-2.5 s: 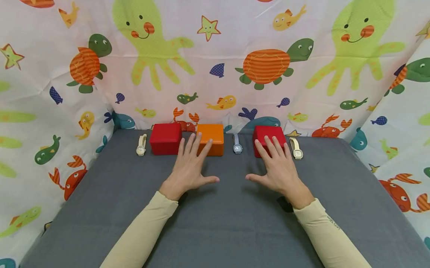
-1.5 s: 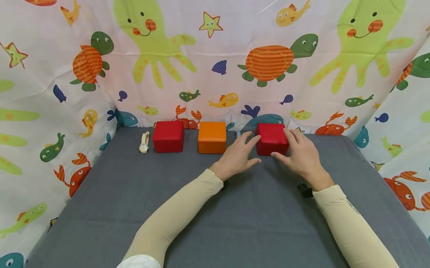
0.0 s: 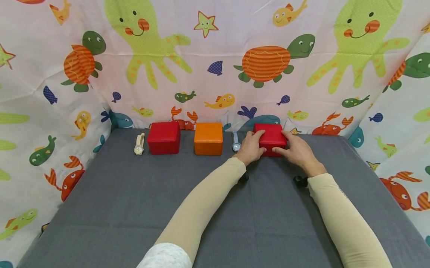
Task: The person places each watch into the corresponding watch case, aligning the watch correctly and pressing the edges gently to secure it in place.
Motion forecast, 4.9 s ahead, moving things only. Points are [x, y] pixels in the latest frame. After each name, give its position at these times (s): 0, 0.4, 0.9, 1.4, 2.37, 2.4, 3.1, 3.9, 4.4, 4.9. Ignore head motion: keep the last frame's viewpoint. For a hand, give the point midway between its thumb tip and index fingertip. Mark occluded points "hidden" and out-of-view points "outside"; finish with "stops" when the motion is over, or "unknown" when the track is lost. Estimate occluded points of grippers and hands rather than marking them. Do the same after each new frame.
red watch case: [270, 140] [270, 141] [270, 146] [269, 152] [266, 158] stops
left hand: [266, 140] [266, 141] [265, 146] [263, 152] [260, 157] [259, 157] [255, 161] stops
right hand: [279, 140] [278, 142] [277, 148] [276, 155] [274, 162] [274, 162] [275, 161] stops

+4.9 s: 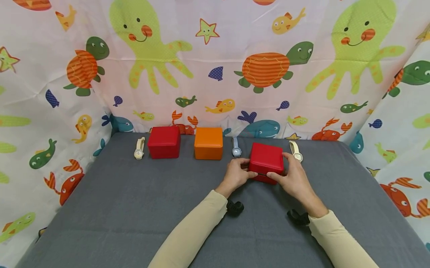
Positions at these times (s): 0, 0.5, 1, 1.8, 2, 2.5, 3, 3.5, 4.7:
right hand: [276, 163] [270, 169] [269, 171] [268, 172] [268, 172] [268, 172] [270, 166] [272, 155] [275, 131]

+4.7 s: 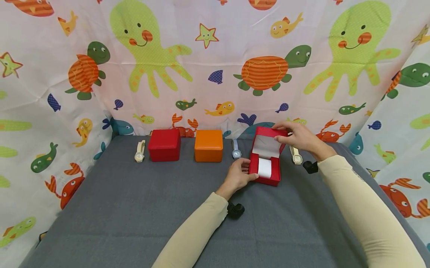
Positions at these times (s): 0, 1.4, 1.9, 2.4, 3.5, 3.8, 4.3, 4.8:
cream and gold watch: [296, 157] [296, 157] [295, 155] [294, 155] [291, 157] [291, 159] [283, 165] [273, 163]
left hand: [255, 168] [266, 163] [269, 166] [268, 167] [268, 161] [265, 162] [265, 166] [264, 168]
right hand: [275, 133] [296, 144] [296, 152] [296, 155] [292, 153] [293, 155] [286, 159] [273, 158]

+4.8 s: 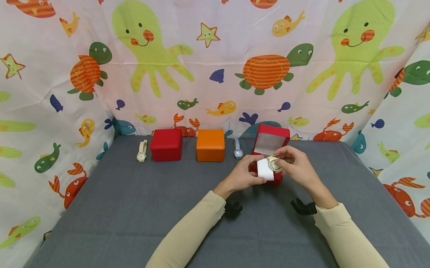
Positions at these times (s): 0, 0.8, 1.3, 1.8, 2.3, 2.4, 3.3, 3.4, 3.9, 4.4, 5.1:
cream and gold watch: [275, 164] [266, 160] [265, 156] [265, 155] [263, 154] [261, 155] [264, 164] [264, 164] [265, 166] [265, 166] [260, 167]
white watch cushion: [265, 170] [259, 164] [257, 160] [257, 159] [255, 158] [254, 158] [257, 162] [257, 162] [258, 164] stops
left hand: [266, 168] [260, 162] [258, 159] [257, 159] [255, 157] [255, 157] [257, 161] [257, 162] [257, 162] [257, 162] [259, 166]
right hand: [275, 157] [268, 158] [266, 159] [266, 157] [266, 157] [265, 158] [266, 163] [266, 162] [267, 163] [267, 164] [262, 166]

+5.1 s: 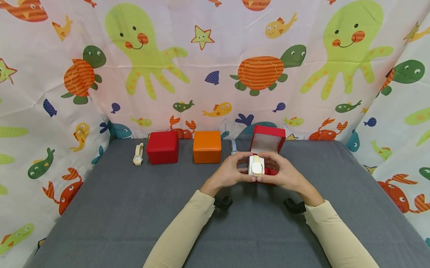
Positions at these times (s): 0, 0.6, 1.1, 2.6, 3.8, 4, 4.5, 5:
cream and gold watch: [257, 167] [258, 165] [260, 164] [267, 163] [265, 167] stops
white watch cushion: [255, 166] [256, 166] [256, 167] [265, 165] [264, 168] stops
left hand: [256, 166] [257, 165] [258, 166] [265, 163] [262, 166] [256, 167] stops
right hand: [259, 166] [259, 165] [261, 162] [268, 165] [269, 164] [276, 155] [279, 133] [274, 135]

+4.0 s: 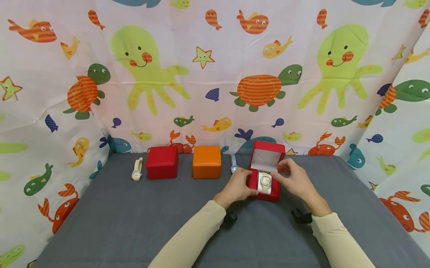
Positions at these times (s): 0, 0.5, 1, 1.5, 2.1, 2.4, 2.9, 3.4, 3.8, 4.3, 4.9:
right hand: [276, 169] [278, 147] [274, 149] [274, 154] [274, 168] [273, 176] [271, 185] [270, 186] [270, 187] [277, 182] [282, 180]

